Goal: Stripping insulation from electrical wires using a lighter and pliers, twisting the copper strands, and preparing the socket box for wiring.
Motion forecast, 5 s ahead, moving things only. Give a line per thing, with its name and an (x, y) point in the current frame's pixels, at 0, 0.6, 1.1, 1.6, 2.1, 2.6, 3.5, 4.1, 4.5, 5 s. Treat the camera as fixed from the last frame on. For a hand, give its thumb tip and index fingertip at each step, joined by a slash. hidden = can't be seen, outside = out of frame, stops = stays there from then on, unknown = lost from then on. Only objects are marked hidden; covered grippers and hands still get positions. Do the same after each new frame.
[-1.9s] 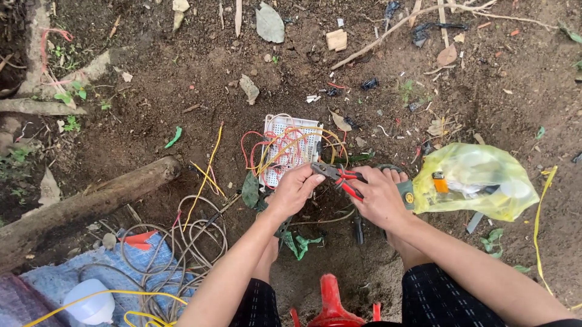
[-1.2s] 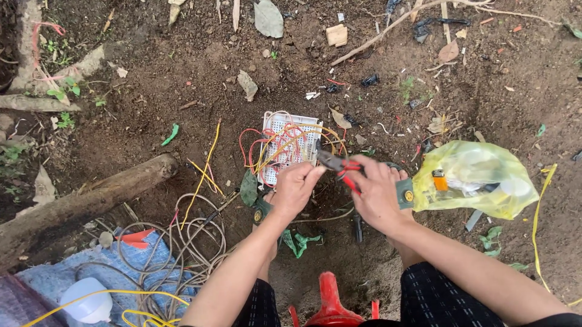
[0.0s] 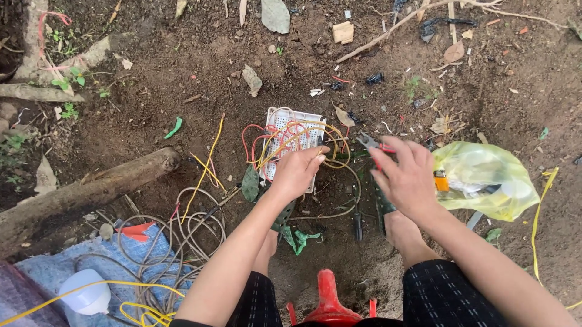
yellow insulated wire: (340, 162) (338, 153) (340, 157) (335, 154) (331, 161) (328, 162) (336, 161) (340, 160) (343, 161) (334, 163)
yellow insulated wire: (286, 142) (286, 142) (286, 142) (286, 142) (286, 142) (286, 142) (286, 142) (283, 142) (291, 149) (306, 150)
left hand: (318, 158)/(327, 151) (321, 168)/(322, 177) (326, 169)/(332, 167) (326, 169)/(329, 170) (301, 153)/(300, 138) (288, 155)/(293, 149) (268, 201)/(269, 192) (244, 154)/(244, 146) (266, 166)/(254, 145) (290, 171)/(284, 157)
right hand: (374, 171)/(371, 150) (346, 169)/(346, 170) (343, 174)/(340, 183) (340, 171)/(348, 173) (340, 171)/(341, 184) (342, 178)/(344, 187) (348, 187)/(346, 185) (353, 188)/(349, 185) (355, 189)/(349, 185) (347, 186)/(342, 180)

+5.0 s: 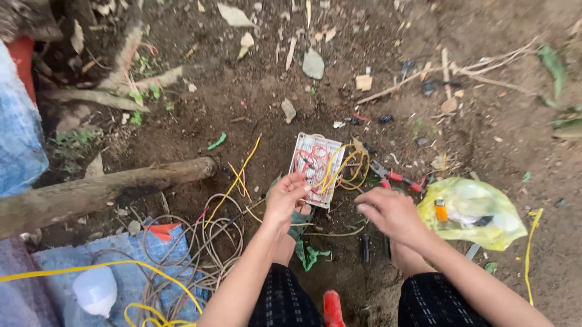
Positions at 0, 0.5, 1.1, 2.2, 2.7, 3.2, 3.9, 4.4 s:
yellow insulated wire: (351, 184) (347, 191) (341, 200) (346, 200) (355, 177) (354, 180) (339, 207) (346, 172)
yellow insulated wire: (331, 168) (322, 205) (328, 193) (330, 194) (332, 193) (331, 193) (328, 195) (336, 199)
white perforated socket box: (315, 169) (320, 182) (308, 165) stops
left hand: (308, 188)/(303, 174) (314, 195)/(321, 192) (326, 194)/(327, 185) (323, 195)/(324, 190) (320, 195)/(321, 190) (325, 199)/(324, 195) (323, 201)/(323, 191) (311, 196)/(312, 185)
right hand: (362, 207)/(357, 201) (339, 204)/(337, 197) (344, 193)/(344, 191) (361, 190)/(354, 186) (347, 214)/(344, 208) (348, 213)/(344, 206) (347, 200)/(346, 200) (367, 190)/(362, 180)

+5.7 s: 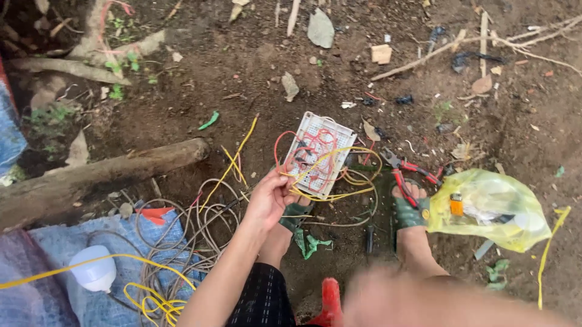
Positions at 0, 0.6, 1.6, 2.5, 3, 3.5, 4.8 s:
yellow insulated wire: (341, 196) (356, 195) (348, 208) (358, 178) (358, 174) (357, 173) (356, 168)
yellow insulated wire: (333, 153) (350, 161) (341, 198) (342, 193) (343, 189) stops
left hand: (285, 180)/(291, 167) (305, 189)/(309, 176) (330, 200)/(331, 188) (328, 198)/(328, 188) (329, 197)/(328, 187) (330, 197)/(317, 179) (337, 198)/(335, 198)
right hand: (364, 277)/(346, 278) (363, 245)/(360, 239) (351, 200)/(348, 200) (351, 197)/(350, 192) (347, 205)/(344, 201) (352, 201)/(347, 199) (352, 202)/(348, 201)

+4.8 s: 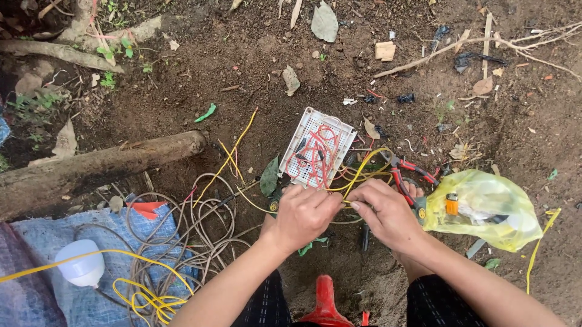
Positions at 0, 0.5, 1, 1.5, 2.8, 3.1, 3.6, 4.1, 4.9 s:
yellow insulated wire: (360, 168) (364, 173) (360, 168) (359, 169) (357, 163) (357, 162) (356, 161) stops
left hand: (340, 199)/(337, 199) (335, 203)/(339, 207) (337, 201)/(341, 200) (337, 198)/(331, 199) (337, 194)/(339, 194) (337, 192)/(339, 191) (342, 189)/(337, 185) (338, 191)/(338, 191) (342, 190)/(335, 183)

